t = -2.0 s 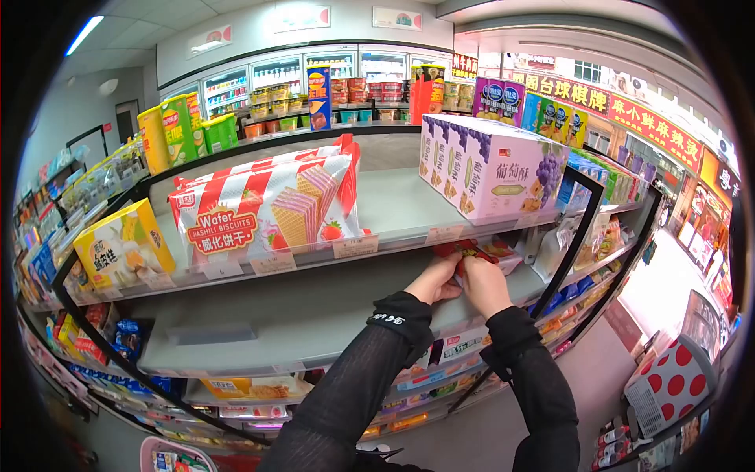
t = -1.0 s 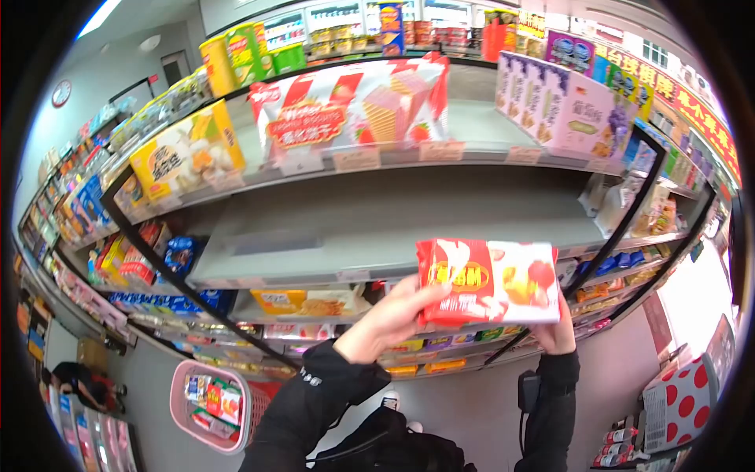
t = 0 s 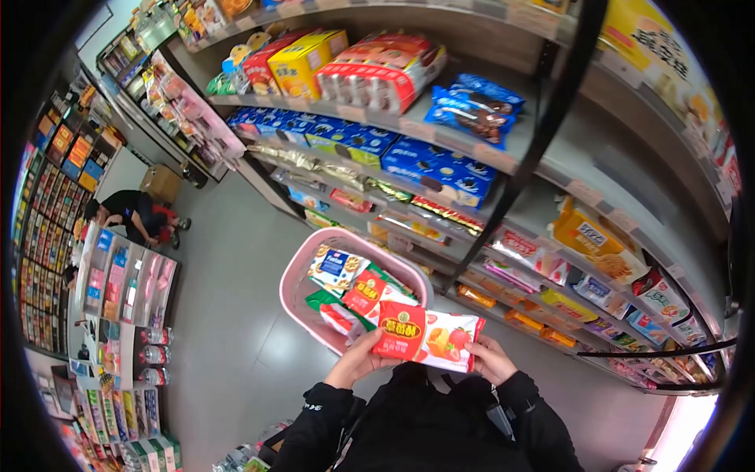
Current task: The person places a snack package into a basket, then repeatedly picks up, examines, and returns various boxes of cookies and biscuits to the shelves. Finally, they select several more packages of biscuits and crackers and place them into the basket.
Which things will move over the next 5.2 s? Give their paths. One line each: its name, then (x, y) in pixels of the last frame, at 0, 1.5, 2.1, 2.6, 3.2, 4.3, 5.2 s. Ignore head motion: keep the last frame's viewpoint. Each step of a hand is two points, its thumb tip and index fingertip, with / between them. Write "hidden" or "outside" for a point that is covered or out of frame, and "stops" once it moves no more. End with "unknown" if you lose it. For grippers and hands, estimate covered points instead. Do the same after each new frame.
red and white strawberry snack pack: (428, 336) (374, 305) (383, 306) stops
left hand: (380, 330)/(392, 328) (340, 294)/(341, 284) (473, 318)/(478, 310) (612, 355)/(614, 349) (665, 361)/(666, 358) (683, 342)/(684, 335) (681, 348)/(693, 328)
right hand: (468, 343)/(460, 337) (411, 335)/(412, 325) (535, 357)/(531, 339) (634, 401)/(635, 389) (652, 415)/(654, 408) (689, 334)/(694, 321) (698, 349)/(704, 338)

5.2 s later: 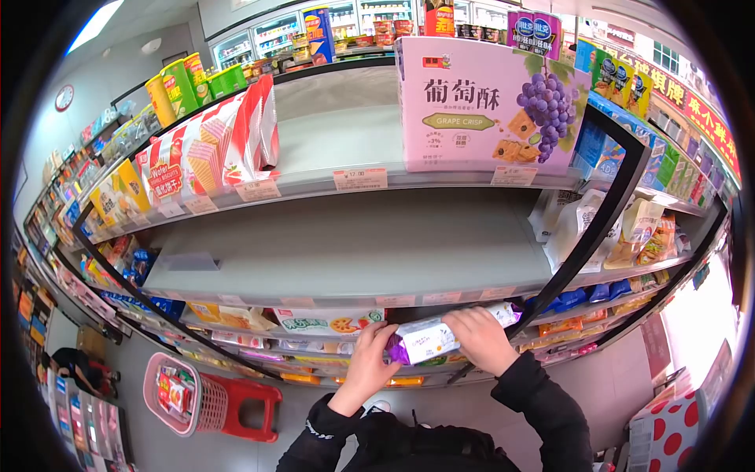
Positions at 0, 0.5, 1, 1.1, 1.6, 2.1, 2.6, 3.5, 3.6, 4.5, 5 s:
white blueberry cookie pack with purple ends: (452, 333) (446, 346) (435, 256) (429, 250) (426, 244) (444, 231) (462, 232) (471, 227) stops
left hand: (397, 358)/(394, 325) (369, 371)/(379, 338) (373, 290)/(367, 248) (373, 283)/(368, 246) (365, 255)/(364, 244) (382, 237)/(387, 232) (408, 240)/(403, 217) (398, 366)/(403, 336) (411, 354)/(406, 323) (398, 345)/(405, 334) (416, 315)/(428, 318)
right hand: (461, 338)/(450, 320) (457, 355)/(443, 329) (447, 273)/(430, 233) (437, 264)/(422, 224) (501, 253)/(527, 217) (506, 229)/(512, 212) (530, 223)/(534, 208) (481, 335)/(488, 316) (484, 318)/(497, 300) (409, 293)/(408, 280) (442, 340)/(442, 331)

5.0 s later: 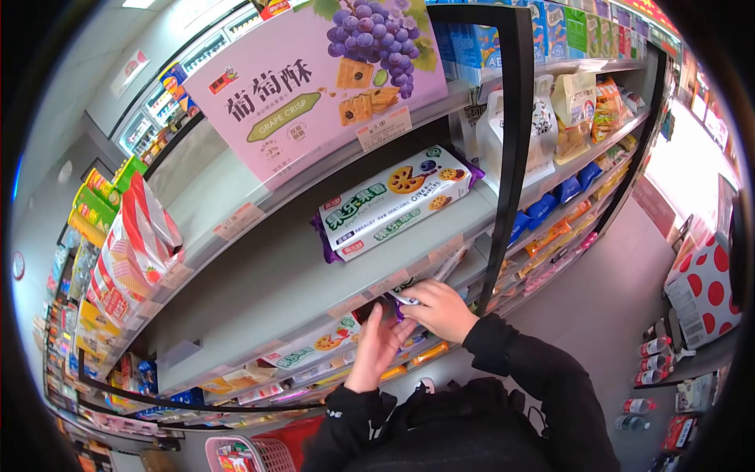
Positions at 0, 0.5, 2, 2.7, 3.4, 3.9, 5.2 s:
white blueberry cookie pack with purple ends: (427, 281) (418, 303) (375, 237) (400, 228) stops
white strawberry cookie pack with red ends: (313, 345) (313, 345) (313, 345) (313, 345) (313, 345) (313, 345) (288, 401)
left hand: (380, 305)/(395, 302) (392, 322)/(387, 308) (321, 292)/(298, 249) (346, 268)/(316, 238) (342, 375)/(338, 362) (290, 382)/(275, 374) (254, 421)/(243, 409)
right hand: (416, 318)/(411, 310) (449, 308)/(451, 277) (453, 215)/(461, 174) (468, 268)/(459, 233) (467, 326)/(458, 305) (386, 356)/(381, 336) (351, 392)/(355, 375)

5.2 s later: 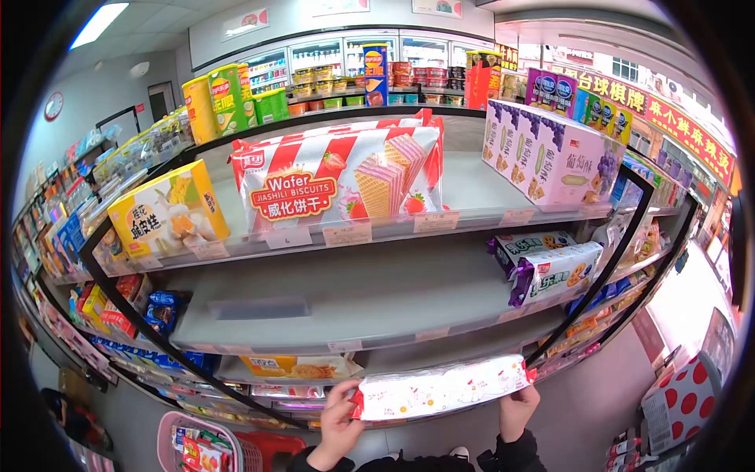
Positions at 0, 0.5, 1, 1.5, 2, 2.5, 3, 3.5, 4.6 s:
white strawberry cookie pack with red ends: (442, 388) (413, 293) (424, 276) (423, 266) stops
white strawberry cookie pack with red ends: hidden hidden hidden hidden hidden hidden (437, 357) (428, 398) (436, 295)
left hand: (369, 413)/(368, 396) (339, 312)/(338, 292) (369, 300)/(375, 294) (356, 343)/(355, 320) (390, 353)/(378, 338) (385, 329)/(379, 322) (396, 378)/(384, 370) (376, 429)/(359, 411) (383, 325)/(357, 299)
right hand: (496, 386)/(508, 368) (487, 296)/(485, 288) (479, 273)/(484, 261) (480, 317)/(495, 286) (472, 324)/(473, 313) (468, 319)/(468, 311) (485, 347)/(485, 344) (490, 398)/(493, 379) (499, 315)/(508, 291)

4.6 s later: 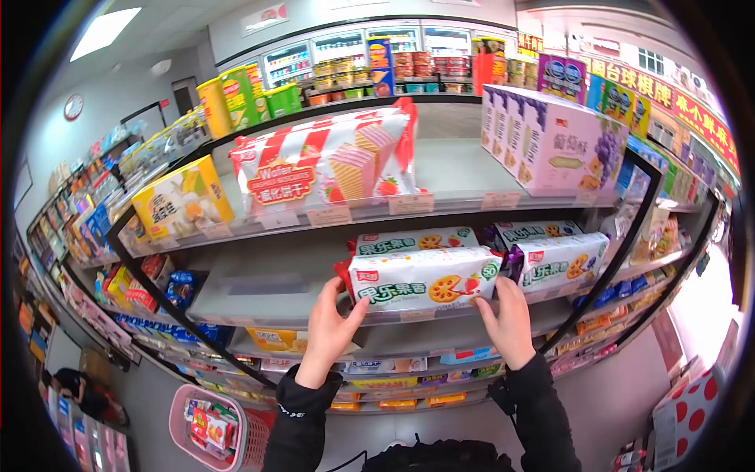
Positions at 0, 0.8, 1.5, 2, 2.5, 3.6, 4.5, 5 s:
yellow and white digestive biscuit pack: (289, 341) (289, 341) (289, 341) (289, 341) (289, 341) (293, 340) (290, 340) (243, 341)
left hand: (365, 302)/(343, 277) (367, 291)/(363, 275) (350, 300)/(336, 271) (314, 375)/(318, 368) (318, 398)/(321, 390) (254, 344)/(248, 330) (250, 348)/(250, 340) (194, 347)/(195, 335)
right hand: (483, 302)/(493, 278) (482, 300)/(499, 269) (475, 314)/(495, 274) (433, 380)/(441, 353) (406, 394)/(407, 375) (340, 355)/(356, 336) (326, 359)/(327, 351) (289, 369)/(285, 358)

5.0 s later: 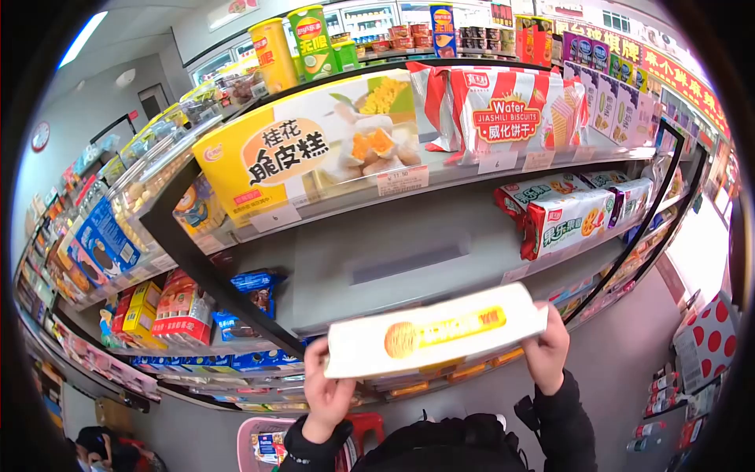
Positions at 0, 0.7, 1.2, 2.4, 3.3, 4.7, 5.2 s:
yellow and white digestive biscuit pack: (434, 332) (404, 224) (401, 218) (407, 237) stops
yellow and white digestive biscuit pack: hidden hidden hidden hidden (437, 329) (404, 218) (405, 220)
left hand: (356, 371)/(352, 354) (342, 254)/(316, 217) (343, 239)/(323, 216) (359, 299)/(347, 288) (377, 354)/(377, 348) (332, 218)/(333, 214) (332, 219)/(330, 215)
right hand: (519, 333)/(518, 321) (477, 210)/(479, 206) (456, 201)/(465, 188) (480, 267)/(482, 257) (494, 324)/(490, 322) (469, 205)/(475, 182) (469, 207)/(475, 178)

